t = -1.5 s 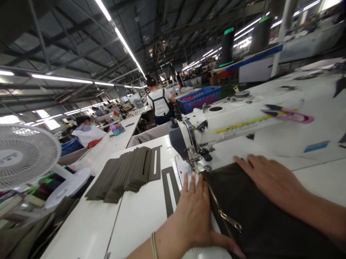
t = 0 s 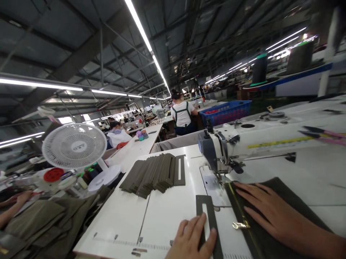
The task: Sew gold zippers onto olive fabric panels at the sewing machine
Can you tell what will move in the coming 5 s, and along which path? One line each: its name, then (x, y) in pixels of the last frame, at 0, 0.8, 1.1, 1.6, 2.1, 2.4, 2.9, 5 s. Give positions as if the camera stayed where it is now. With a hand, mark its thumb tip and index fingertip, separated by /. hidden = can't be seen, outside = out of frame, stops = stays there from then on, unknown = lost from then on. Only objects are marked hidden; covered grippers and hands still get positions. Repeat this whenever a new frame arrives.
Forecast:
olive fabric panel with gold zipper: (270, 219) (280, 225) (280, 229) (272, 228) (275, 229) (276, 228) (279, 236) (275, 215)
olive slotted zipper facing strip: (209, 227) (208, 239) (209, 237) (210, 229) (210, 238) (210, 242) (209, 235) (226, 211)
left hand: (210, 258)/(216, 234) outside/(213, 236) (196, 244)/(208, 228) (198, 221)/(210, 213) (201, 221)/(210, 214) (198, 220)/(209, 216) (197, 211)/(206, 203) unknown
right hand: (245, 210)/(232, 192) (249, 211)/(232, 191) (246, 213)/(230, 192) (245, 215)/(230, 190) (244, 222)/(226, 207) (244, 237)/(238, 239) (245, 212)/(232, 197) (232, 206)/(226, 189)

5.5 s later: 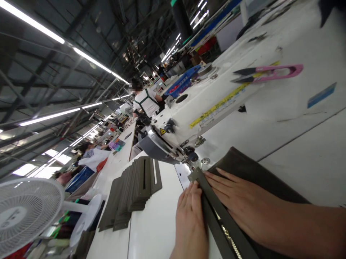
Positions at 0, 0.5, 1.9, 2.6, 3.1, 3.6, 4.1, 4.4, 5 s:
olive fabric panel with gold zipper: (249, 205) (234, 193) (229, 177) (231, 173) (239, 179) (238, 173) (227, 162) (223, 157) (218, 158)
olive slotted zipper facing strip: (217, 219) (212, 202) (215, 197) (214, 190) (212, 192) (213, 186) (205, 179) (200, 174) (196, 174)
left hand: (195, 203)/(203, 191) (203, 193)/(205, 188) (201, 181)/(202, 177) (199, 183)/(200, 178) (203, 193)/(206, 188) (202, 190)/(206, 187) (200, 182)/(202, 180) (194, 178)/(197, 174) (196, 184)/(201, 178)
right hand: (219, 205)/(196, 187) (218, 196)/(192, 188) (216, 182)/(191, 170) (218, 193)/(202, 186) (245, 235)/(227, 232) unknown

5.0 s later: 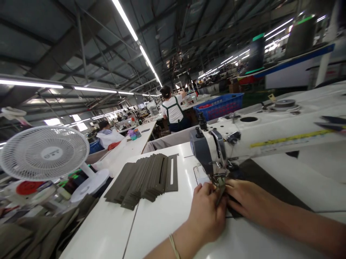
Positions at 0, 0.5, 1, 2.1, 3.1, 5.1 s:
olive fabric panel with gold zipper: (257, 186) (253, 188) (260, 187) (258, 178) (252, 176) (268, 208)
olive slotted zipper facing strip: (223, 191) (230, 195) (233, 193) (228, 185) (222, 186) (255, 197)
left hand: (223, 200)/(228, 197) (229, 210)/(231, 200) (225, 211)/(232, 200) (220, 193)/(225, 196) (218, 192)/(220, 193) (259, 251)/(264, 257)
right hand: (228, 195)/(224, 197) (230, 184)/(232, 190) (232, 180)/(233, 184) (231, 195)/(226, 203) (237, 185)/(226, 188) unknown

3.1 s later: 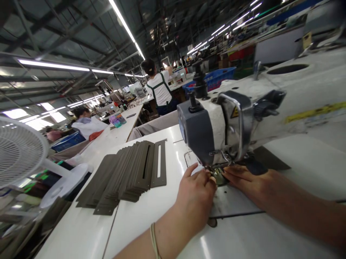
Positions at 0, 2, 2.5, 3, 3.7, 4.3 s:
olive fabric panel with gold zipper: (257, 162) (302, 222) (281, 208) (300, 229) (292, 227) (286, 219)
olive slotted zipper facing strip: (218, 176) (278, 202) (263, 177) (258, 176) (263, 170) (263, 165)
left hand: (213, 184)/(215, 184) outside outside/(343, 229) (214, 191)/(218, 185) (208, 186)/(216, 183) (215, 185)/(216, 188)

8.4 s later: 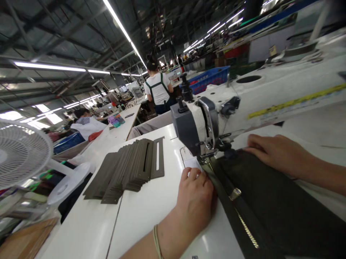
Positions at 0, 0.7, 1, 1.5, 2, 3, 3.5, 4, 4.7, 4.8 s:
olive fabric panel with gold zipper: (270, 205) (264, 201) (269, 202) (261, 193) (257, 191) (260, 189) (260, 184) (252, 172) (241, 166) (239, 166)
olive slotted zipper facing strip: (235, 207) (231, 209) (233, 212) (231, 204) (232, 204) (227, 197) (225, 192) (218, 182) (215, 176) (215, 175)
left hand: (212, 189)/(212, 192) (211, 182)/(216, 177) (212, 182)/(217, 177) (207, 176)/(214, 174) (215, 193)/(218, 186) (217, 198)/(225, 194) (219, 196)/(222, 192) (213, 180)/(215, 178) (209, 191)/(210, 178) (209, 193)/(211, 178)
right hand: (245, 145)/(255, 150) (226, 179)/(208, 168) (225, 184)/(208, 170) (220, 173)/(206, 168) (237, 194)/(220, 187) (259, 227)/(230, 215) (258, 221)/(230, 217) (245, 200)/(220, 198) (215, 163)/(212, 166) (214, 160)/(211, 167)

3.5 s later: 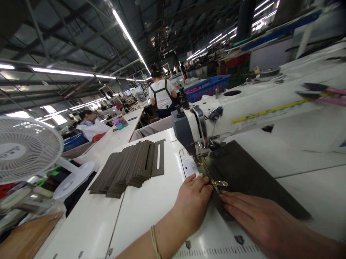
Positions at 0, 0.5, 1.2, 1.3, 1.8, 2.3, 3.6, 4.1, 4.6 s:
olive fabric panel with gold zipper: (246, 180) (240, 170) (232, 166) (230, 166) (230, 165) (233, 166) (231, 159) (230, 155) (228, 152)
olive slotted zipper facing strip: (216, 187) (211, 179) (210, 174) (210, 174) (210, 176) (207, 174) (205, 168) (203, 165) (202, 165)
left hand: (211, 192)/(214, 188) (207, 177)/(209, 176) (203, 188)/(205, 177) (203, 189)/(206, 176) (204, 187)/(209, 174) (203, 187)/(210, 178) (205, 183)/(208, 180) (203, 172)/(204, 175) (202, 171)/(202, 173)
right hand: (241, 209)/(220, 209) (233, 193)/(212, 193) (210, 162)/(208, 166) (209, 160)/(206, 167) (207, 158)/(210, 162) (225, 196)/(211, 182) (225, 179)/(206, 176) (218, 166)/(203, 167) (214, 161)/(201, 166)

